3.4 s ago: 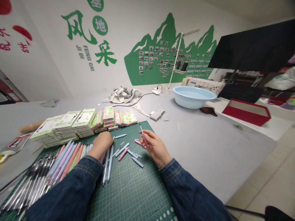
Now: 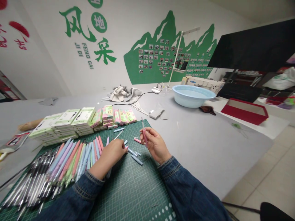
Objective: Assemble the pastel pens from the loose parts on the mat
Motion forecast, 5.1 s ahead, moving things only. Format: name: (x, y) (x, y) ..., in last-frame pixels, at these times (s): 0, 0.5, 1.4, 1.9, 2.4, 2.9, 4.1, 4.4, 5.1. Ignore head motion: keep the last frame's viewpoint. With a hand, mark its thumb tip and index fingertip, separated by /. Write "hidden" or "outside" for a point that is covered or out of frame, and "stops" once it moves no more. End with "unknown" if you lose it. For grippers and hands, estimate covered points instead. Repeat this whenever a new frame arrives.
pink pen barrel with refill: (145, 137) (138, 141) (137, 143) (134, 144) (135, 144) (134, 143) (124, 141) (122, 141) hidden
pink pen front section: (126, 147) (125, 117) (131, 130) (128, 131) (130, 131) (129, 131) (117, 136) (115, 136) hidden
left hand: (128, 146)/(123, 150) (123, 113)/(125, 114) (132, 129)/(133, 128) (132, 132)/(131, 131) (132, 131)/(133, 126) (132, 132)/(132, 127) (115, 133)/(116, 132) (114, 134)/(116, 133) (95, 143)/(93, 143)
right hand: (146, 132)/(142, 132) (138, 137)/(135, 137) (134, 142)/(137, 138) (134, 140)/(130, 144) (135, 139)/(130, 144) (134, 139)/(130, 145) (131, 146)/(128, 143) (129, 149)/(126, 145) (147, 144)/(146, 140)

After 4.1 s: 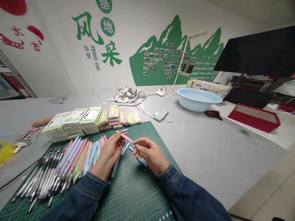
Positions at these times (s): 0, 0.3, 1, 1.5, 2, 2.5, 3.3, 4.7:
blue pen barrel: (135, 152) (135, 152) (135, 152) (135, 152) (135, 152) (130, 148) stops
short pink pen part: hidden hidden (143, 143) (143, 143) (142, 144) (135, 150) (138, 147) (138, 147)
pink pen barrel: hidden hidden (150, 144) (151, 146) (148, 147) (139, 155) (143, 153) (143, 153)
light blue pen: (117, 162) (117, 162) (117, 162) (117, 162) (117, 158) (121, 154) (115, 158) (115, 163)
light blue pen: (112, 164) (112, 164) (112, 164) (112, 164) (111, 162) (118, 155) (112, 159) (111, 161)
left hand: (121, 134)/(123, 133) (121, 134)/(123, 133) (102, 142)/(99, 142) (105, 156)/(105, 148) (128, 199)/(132, 173) (126, 191)/(126, 168) (115, 181)/(117, 169) (111, 190)/(118, 175)
right hand: (139, 147)/(135, 144) (137, 149)/(133, 145) (151, 146)/(151, 142) (152, 143)/(150, 140) (146, 151)/(143, 145) (135, 159)/(131, 150) (127, 170)/(124, 166) (116, 167)/(112, 164)

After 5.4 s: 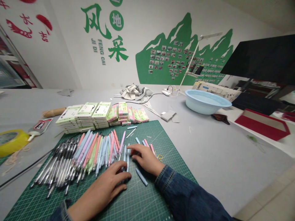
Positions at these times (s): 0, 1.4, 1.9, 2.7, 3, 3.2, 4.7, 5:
pink pen barrel: (153, 149) (153, 149) (153, 149) (153, 149) hidden hidden (156, 146) (157, 145)
lilac pen: (122, 142) (122, 142) (124, 139) (133, 142) stops
left hand: (123, 184)/(131, 178) (116, 156)/(118, 153) (122, 158)/(128, 151) outside (157, 185)/(167, 169) (154, 181)/(164, 166) (151, 135)/(153, 136) (154, 133)/(152, 127)
right hand: (134, 156)/(128, 149) (128, 149)/(127, 150) (159, 136)/(154, 133) (163, 139)/(160, 138) (155, 151)/(153, 150) (155, 152)/(153, 151) (160, 141)/(159, 141) (159, 140)/(158, 140)

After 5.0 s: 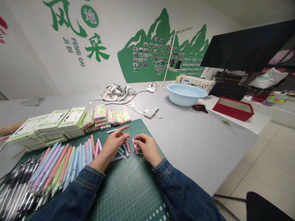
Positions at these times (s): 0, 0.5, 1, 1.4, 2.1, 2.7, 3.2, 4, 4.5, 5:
blue pen barrel: (118, 148) (118, 148) (118, 148) (118, 148) (118, 148) (118, 148) (118, 147) (112, 153) (115, 156) (125, 145)
left hand: (129, 134)/(129, 127) (129, 136)/(130, 132) (129, 137)/(129, 134) (130, 138)/(130, 135) (128, 143)/(128, 143) (110, 151)/(113, 144) (100, 145)/(99, 142) (99, 138)/(99, 135) (110, 144)/(111, 142) (106, 135)/(112, 126)
right hand: (135, 141)/(134, 141) (133, 142)/(132, 142) (133, 142)/(132, 143) (132, 141)/(133, 141) (132, 141)/(131, 143) (116, 143)/(119, 149) (121, 145)/(119, 145) (111, 151)/(110, 146) (113, 153)/(112, 148) (126, 144)/(123, 139)

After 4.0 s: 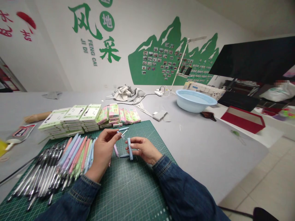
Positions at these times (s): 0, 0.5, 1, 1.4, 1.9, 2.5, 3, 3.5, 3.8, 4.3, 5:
blue pen barrel: (130, 149) (133, 151) (143, 142) (152, 137) (149, 140) (144, 143) (143, 143) (143, 145) (143, 145) (142, 148) (144, 145)
white pen refill: (135, 147) (135, 147) (135, 147) (138, 146) (138, 135) (141, 135) (141, 129) (141, 132) (140, 132) (139, 133) (141, 132)
left hand: (120, 134)/(118, 131) (130, 139)/(129, 138) (127, 131)/(130, 124) (134, 142)/(136, 144) (132, 134)/(132, 133) (140, 133)/(138, 134) (142, 130)/(142, 134) (143, 131)/(141, 136) (142, 131)/(140, 137) (142, 134)/(139, 139) (133, 124)/(136, 128)
right hand: (130, 146)/(127, 142) (133, 148)/(131, 143) (144, 141)/(141, 137) (152, 135)/(152, 131) (150, 137)/(148, 133) (144, 142)/(141, 138) (145, 142)/(141, 138) (144, 141)/(141, 139) (143, 141)/(140, 140) (142, 143)/(139, 142) (144, 140)/(140, 138)

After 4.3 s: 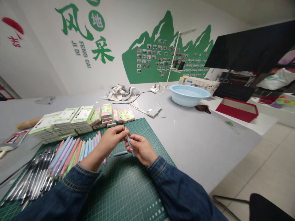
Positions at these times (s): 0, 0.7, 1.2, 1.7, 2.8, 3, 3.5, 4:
blue pen front section: (121, 154) (121, 154) (121, 154) (121, 154) (121, 154) (121, 154) (121, 154) (111, 123)
blue pen barrel: (130, 144) (132, 142) (138, 138) (139, 137) (135, 140) stops
white pen refill: (126, 130) (128, 129) (136, 125) (137, 123) (131, 128) (131, 128) (134, 127) (131, 128)
left hand: (130, 131)/(127, 137) (120, 122)/(125, 126) (117, 135)/(117, 136) (130, 156)/(132, 156) (129, 119)/(130, 117) (131, 123)/(132, 117) (123, 148)/(123, 145) (117, 124)/(115, 121)
right hand: (129, 140)/(128, 139) (132, 137)/(128, 135) (139, 132)/(136, 130) (139, 132)/(137, 129) (134, 136)/(131, 133) (135, 135)/(132, 133) (136, 133)/(134, 132) (135, 135)/(132, 134)

